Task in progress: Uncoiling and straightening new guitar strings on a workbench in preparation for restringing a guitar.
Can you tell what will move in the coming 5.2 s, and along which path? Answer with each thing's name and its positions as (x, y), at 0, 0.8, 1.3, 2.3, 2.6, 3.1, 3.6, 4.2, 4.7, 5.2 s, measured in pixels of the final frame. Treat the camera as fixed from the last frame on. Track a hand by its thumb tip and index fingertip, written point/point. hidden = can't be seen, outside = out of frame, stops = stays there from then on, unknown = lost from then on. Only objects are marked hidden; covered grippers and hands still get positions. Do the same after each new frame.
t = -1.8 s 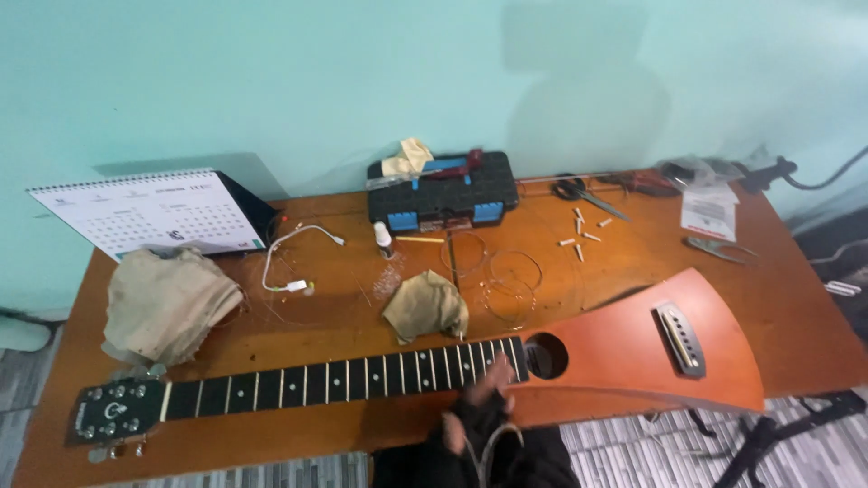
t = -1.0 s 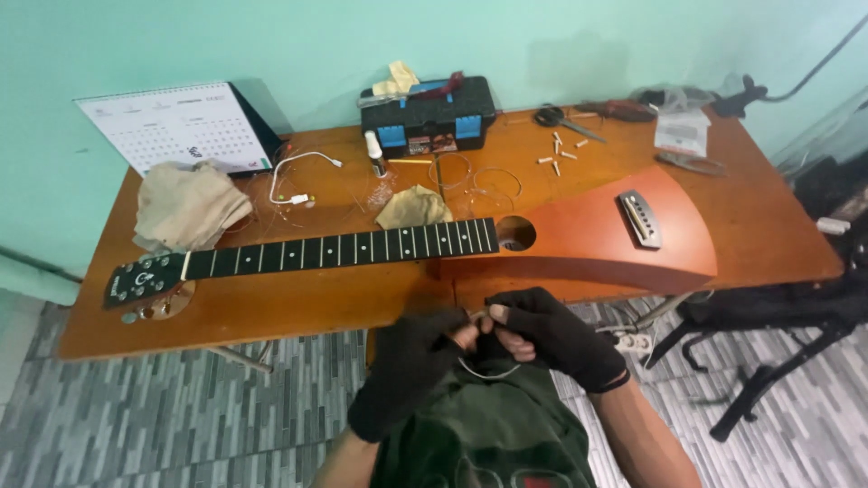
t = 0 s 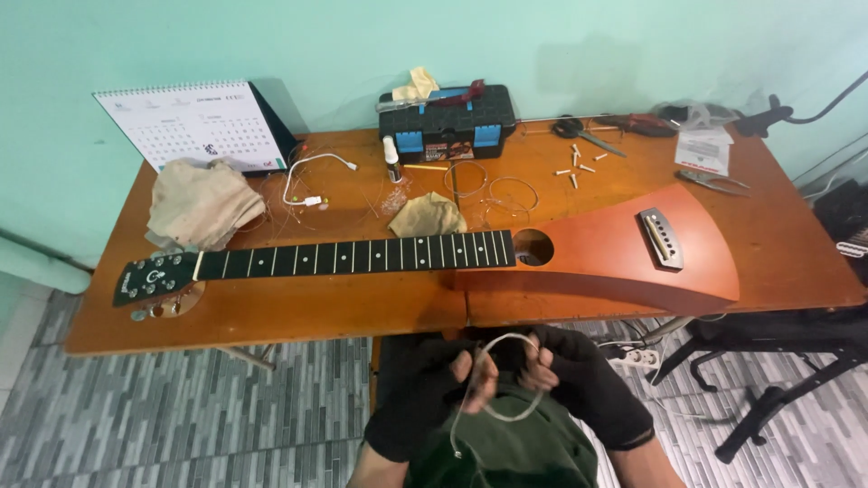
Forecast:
coiled silver guitar string: (507, 377) (515, 376) (534, 369) (523, 414) (530, 392) (561, 393) (547, 389) (531, 383) (520, 373) (500, 390)
left hand: (471, 354)/(499, 370) (507, 378)/(522, 370) (446, 341)/(462, 332) (526, 396)/(517, 391) (503, 368)/(521, 364) (522, 410)/(523, 430) (517, 450)/(518, 454) (494, 371)/(514, 385) (488, 375)/(515, 400) (468, 342)/(523, 369)
right hand: (532, 353)/(526, 359) (554, 368)/(546, 361) (582, 364)/(576, 353) (538, 390)/(531, 368) (557, 373)/(554, 346) (563, 376)/(566, 381) (548, 411)/(542, 396) (555, 389)/(532, 345) (538, 366)/(530, 388) (540, 366)/(539, 339)

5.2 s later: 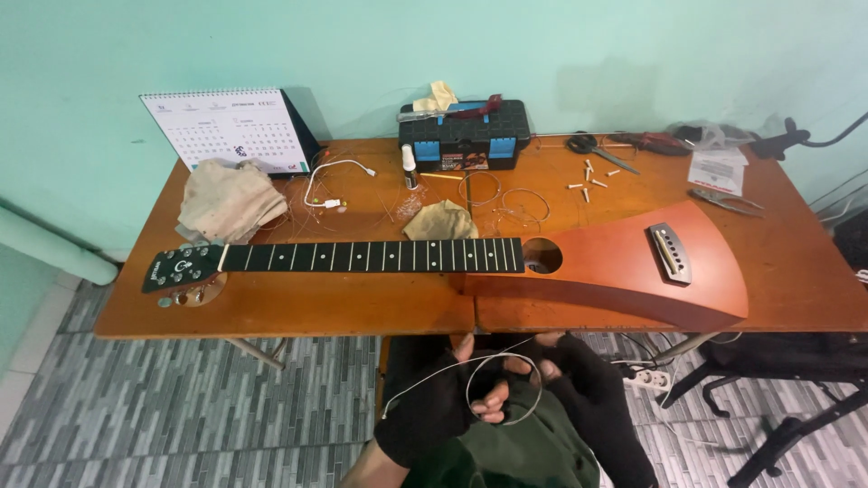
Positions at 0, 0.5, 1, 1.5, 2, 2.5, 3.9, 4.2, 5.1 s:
coiled silver guitar string: (503, 388) (510, 394) (494, 388) (496, 372) (496, 371) (496, 375) (529, 376) (516, 378) (496, 308)
left hand: (474, 339)/(526, 368) (495, 365)/(520, 386) (503, 364)/(512, 382) (475, 338)/(496, 348) (480, 343)/(499, 344) (497, 357)/(513, 347) (500, 382)/(505, 391) (510, 378)/(505, 385) (507, 350)/(515, 354)
right hand: (544, 365)/(544, 340) (566, 346)/(556, 359) (532, 388)/(526, 367) (538, 355)/(533, 355) (545, 363)/(537, 356) (539, 366)/(533, 361) (547, 357)/(543, 360) (521, 381)/(530, 382) (505, 400)/(496, 369)

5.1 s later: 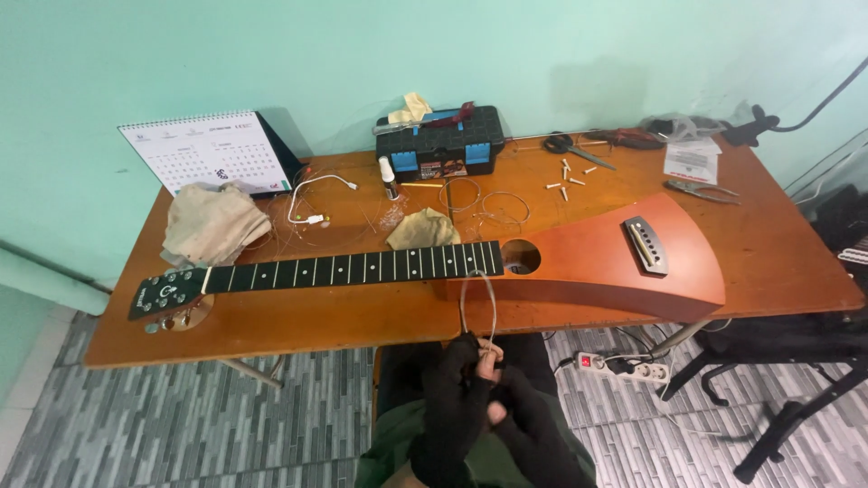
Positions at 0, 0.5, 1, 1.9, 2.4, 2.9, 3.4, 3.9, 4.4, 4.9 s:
coiled silver guitar string: (479, 312) (483, 322) (474, 358) (484, 397) (484, 386) (489, 381) (491, 366) (494, 352) (474, 327) (476, 347)
left hand: (490, 353)/(500, 356) (499, 363)/(507, 360) (489, 387)/(471, 372) (501, 377)/(468, 305) (506, 386)/(472, 307) (510, 377)/(481, 303) (509, 371)/(494, 313) (476, 376)/(475, 366) (496, 359)/(500, 327) (433, 348)/(439, 357)
right hand: (492, 403)/(484, 372) (511, 378)/(508, 352) (524, 363)/(513, 377) (521, 383)/(510, 375) (516, 392)/(513, 386) (528, 365)/(520, 364) (517, 378)/(504, 379) (526, 346)/(523, 351) (503, 373)/(507, 368) (561, 368)/(548, 351)

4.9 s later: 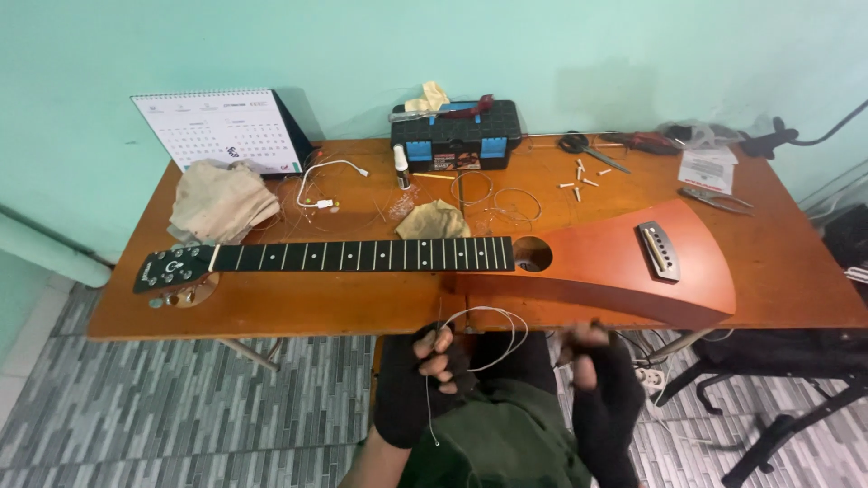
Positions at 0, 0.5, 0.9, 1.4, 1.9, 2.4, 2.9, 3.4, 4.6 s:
coiled silver guitar string: (483, 340) (509, 372) (502, 345) (521, 347) (522, 355) (504, 348) (509, 365) (505, 377) (504, 355)
left hand: (440, 339)/(446, 348) (470, 340)/(489, 360) (454, 325)/(493, 314) (462, 333)/(494, 313) (458, 340)/(492, 322) (459, 333)/(472, 305) (478, 344)/(495, 343) (503, 367)/(502, 349) (493, 351)/(491, 329)
right hand: (571, 364)/(558, 347) (565, 362)/(560, 375) (604, 335)/(581, 354) (603, 351)/(607, 373) (575, 354)/(573, 368) (555, 368)/(536, 371) (545, 348)/(538, 322) (531, 352)/(514, 334) (533, 328)/(531, 322)

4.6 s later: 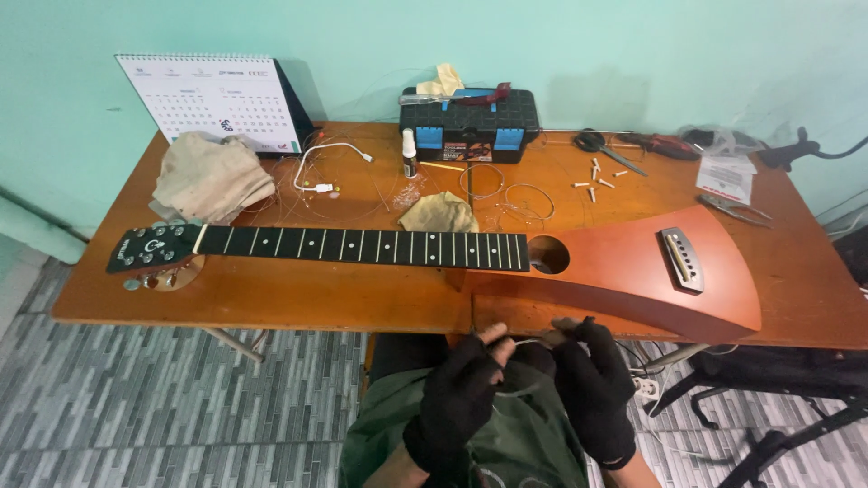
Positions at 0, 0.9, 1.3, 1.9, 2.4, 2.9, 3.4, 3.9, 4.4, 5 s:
coiled silver guitar string: (521, 369) (514, 370) (487, 298) (464, 325) (476, 326) (485, 326) (511, 342) (519, 364) (519, 360) (522, 374)
left hand: (510, 364)/(509, 340) (508, 383)/(521, 369) (499, 376)/(497, 344) (503, 360)/(508, 363) (513, 367)/(513, 372) (512, 376)/(523, 371) (466, 356)/(472, 362) (466, 351)/(479, 359) (458, 346)/(458, 353) (464, 341)/(472, 352)
right hand: (552, 340)/(551, 333) (540, 346)/(542, 349) (529, 347)/(528, 348) (517, 383)/(514, 382) (531, 376)/(543, 359) (540, 362)/(553, 338) (560, 337)/(564, 325) (564, 340)/(548, 351) (584, 361)/(558, 364) (550, 352)/(546, 360)

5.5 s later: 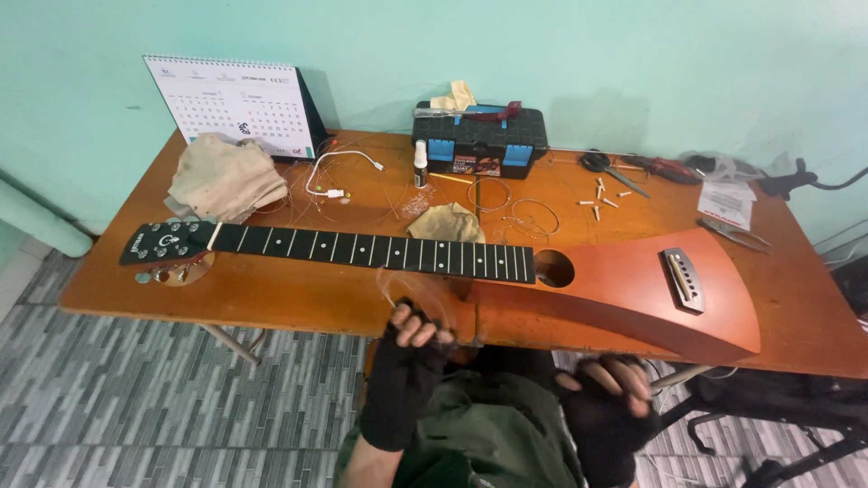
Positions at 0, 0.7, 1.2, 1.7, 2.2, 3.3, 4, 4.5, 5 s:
coiled silver guitar string: (416, 304) (483, 354) (479, 340) (480, 377) (491, 365) (491, 375) (494, 369) (503, 365) (493, 346)
left hand: (404, 327)/(398, 322) (471, 342)/(482, 323) (439, 323)/(462, 333) (458, 332)/(477, 352) (453, 333)/(491, 326) (450, 329)/(486, 333) (454, 332)/(488, 337) (454, 334)/(498, 334) (448, 327)/(478, 316)
right hand: (633, 397)/(641, 389) (519, 358)/(517, 344) (536, 374)/(558, 373) (565, 366)/(560, 345) (547, 336)/(532, 333) (567, 345)/(565, 316) (528, 366)/(544, 338) (540, 359)/(541, 341) (555, 371)/(550, 352)

